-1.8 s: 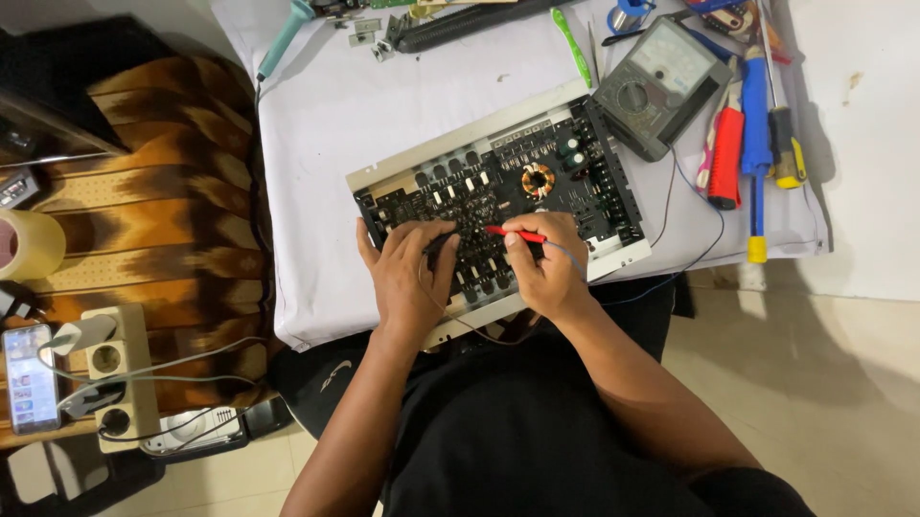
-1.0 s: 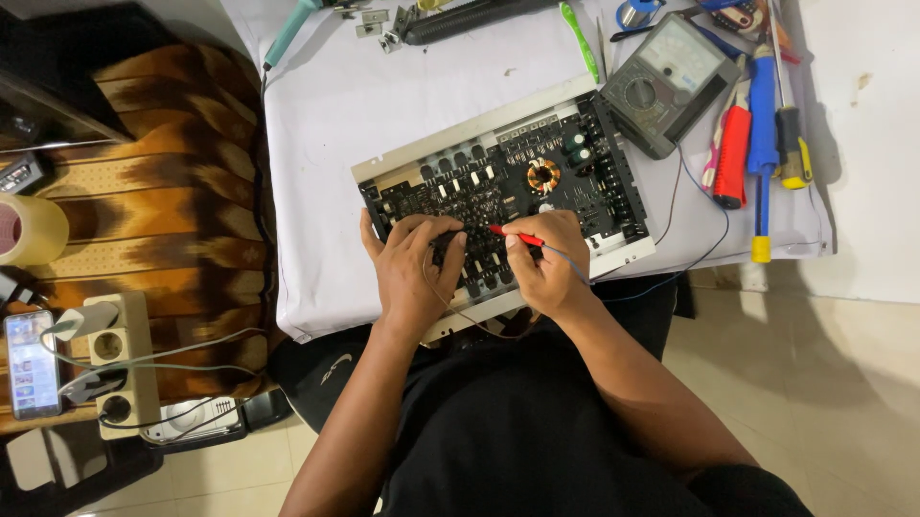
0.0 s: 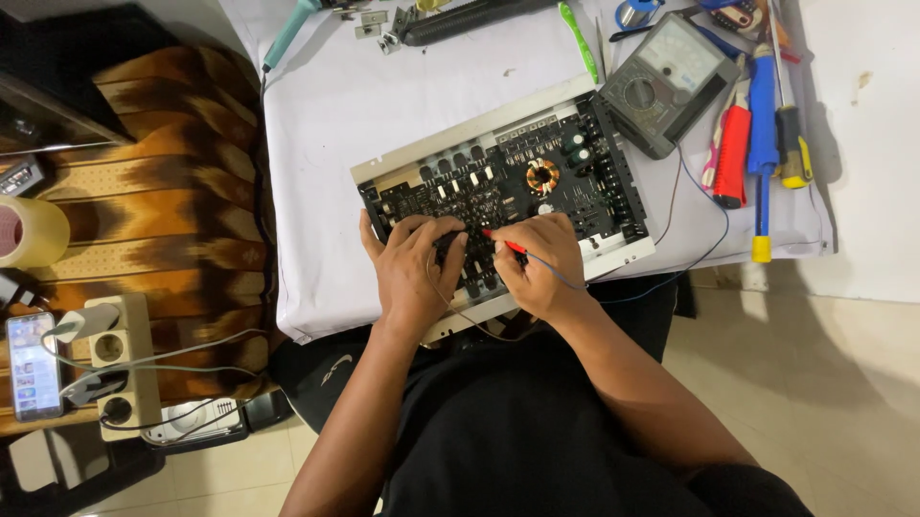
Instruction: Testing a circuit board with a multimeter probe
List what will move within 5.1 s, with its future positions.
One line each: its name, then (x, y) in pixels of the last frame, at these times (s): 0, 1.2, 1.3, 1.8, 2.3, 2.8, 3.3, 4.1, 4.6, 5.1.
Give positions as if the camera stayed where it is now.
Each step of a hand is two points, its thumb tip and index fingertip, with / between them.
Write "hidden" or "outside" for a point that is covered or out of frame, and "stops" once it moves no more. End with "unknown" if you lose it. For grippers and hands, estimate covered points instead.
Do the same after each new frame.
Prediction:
red multimeter probe: (507, 244) (506, 233) (504, 231) (504, 233) (504, 230) (502, 231) (501, 232) (541, 222) (540, 231) (552, 239)
black multimeter probe: (443, 243) (443, 241) (443, 241) (445, 242) (439, 240) (441, 236) (441, 235) (444, 265) stops
left hand: (458, 236)/(459, 227) (460, 235)/(459, 228) (460, 235)/(459, 227) (461, 237)/(460, 229) (458, 233)/(457, 225) (456, 228)/(455, 219) (456, 227)/(455, 220) (473, 260)/(463, 248) stops
right hand: (498, 242)/(493, 237) (497, 234)/(491, 226) (497, 233)/(492, 227) (496, 234)/(492, 227) (496, 234)/(491, 224) (493, 234)/(487, 225) (492, 234)/(487, 227) (534, 218)/(532, 215) (527, 230)/(527, 225) (542, 235)/(537, 235)

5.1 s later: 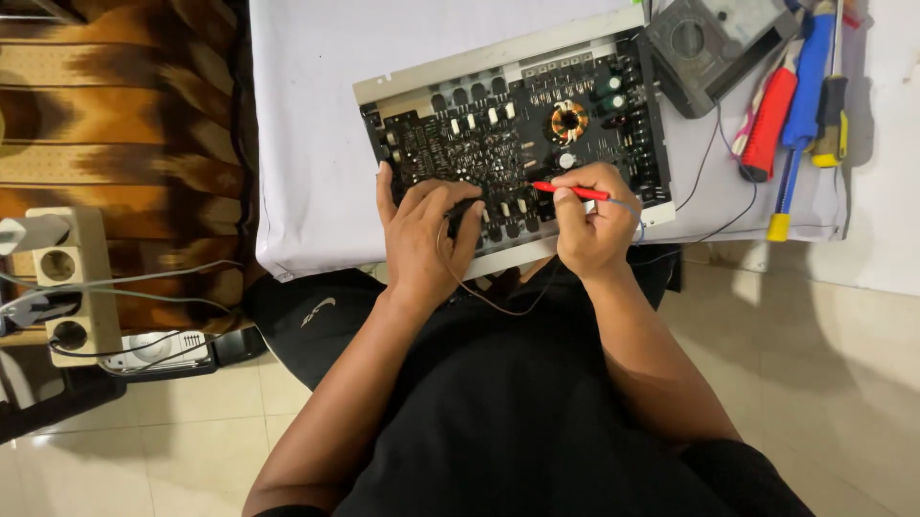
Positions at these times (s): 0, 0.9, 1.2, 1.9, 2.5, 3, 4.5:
red multimeter probe: (572, 191) (535, 198) (538, 197) (530, 196) (526, 196) (526, 196) (632, 159)
left hand: (477, 202)/(475, 194) (468, 203)/(460, 194) (469, 201)/(463, 190) (482, 201)/(482, 179) (483, 196)/(485, 170) (486, 198)/(487, 173) (491, 201)/(491, 175)
right hand: (562, 186)/(556, 185) (524, 198)/(521, 193) (527, 198)/(525, 191) (520, 194)/(516, 190) (518, 193)/(511, 188) (519, 193)/(512, 188) (621, 153)/(622, 148)

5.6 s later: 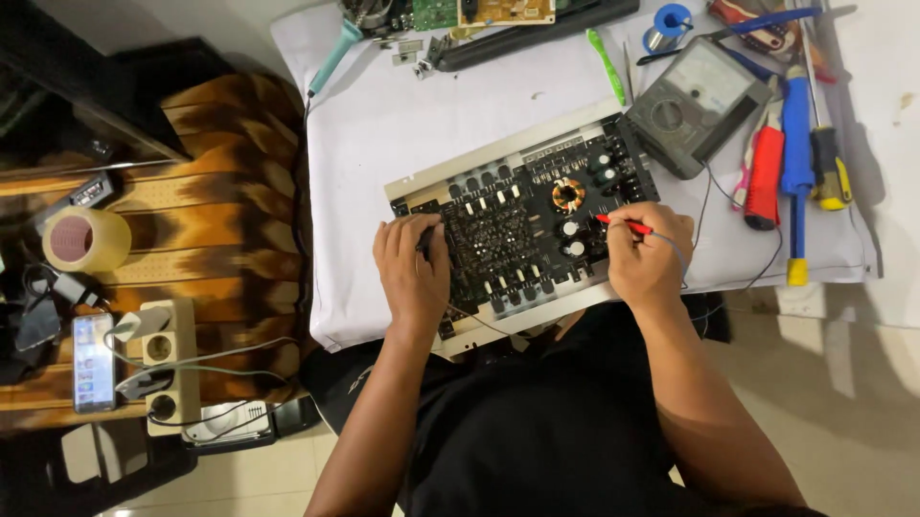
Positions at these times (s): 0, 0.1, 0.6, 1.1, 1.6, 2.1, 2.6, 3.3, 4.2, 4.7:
left hand: (443, 228)/(440, 218) (438, 228)/(438, 222) (434, 230)/(433, 229) (433, 228)/(430, 230) (431, 230)/(429, 229) (434, 230)/(431, 229) (431, 229)/(430, 229) (432, 233)/(430, 233) (431, 236)/(430, 234) (429, 242)/(426, 242)

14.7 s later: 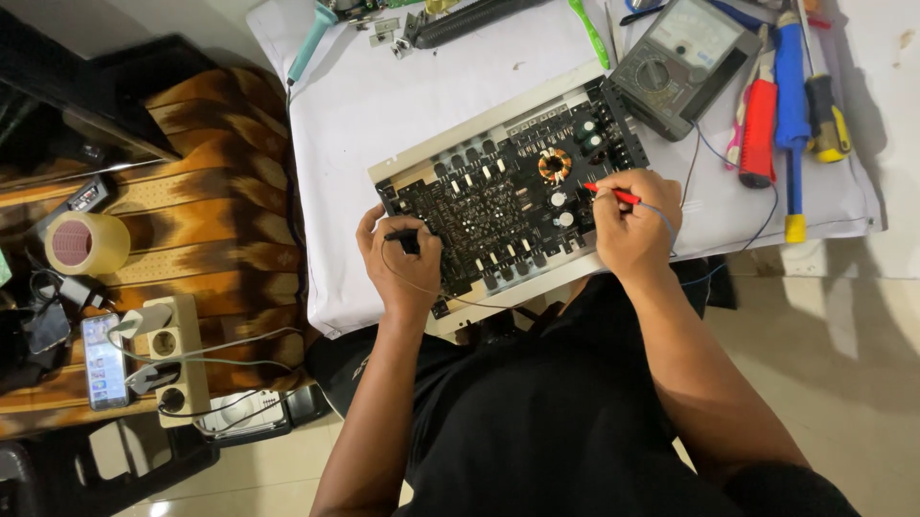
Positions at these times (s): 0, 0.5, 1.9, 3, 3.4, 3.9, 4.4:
red multimeter probe: (614, 192) (492, 245) (488, 252) (489, 253) (491, 252) (501, 234) (499, 231)
black multimeter probe: (402, 236) (403, 232) (428, 237) (418, 236) stops
left hand: (422, 233)/(417, 229) (428, 233)/(419, 227) (448, 233)/(440, 231) (437, 226)/(436, 225) (444, 226)/(438, 225) (442, 223)/(438, 220) (442, 221)/(440, 216)
right hand: (604, 190)/(601, 188) (481, 247)/(476, 241) (480, 251)/(475, 249) (479, 254)/(476, 253) (480, 252)/(477, 252) (493, 232)/(486, 227) (493, 231)/(484, 225)

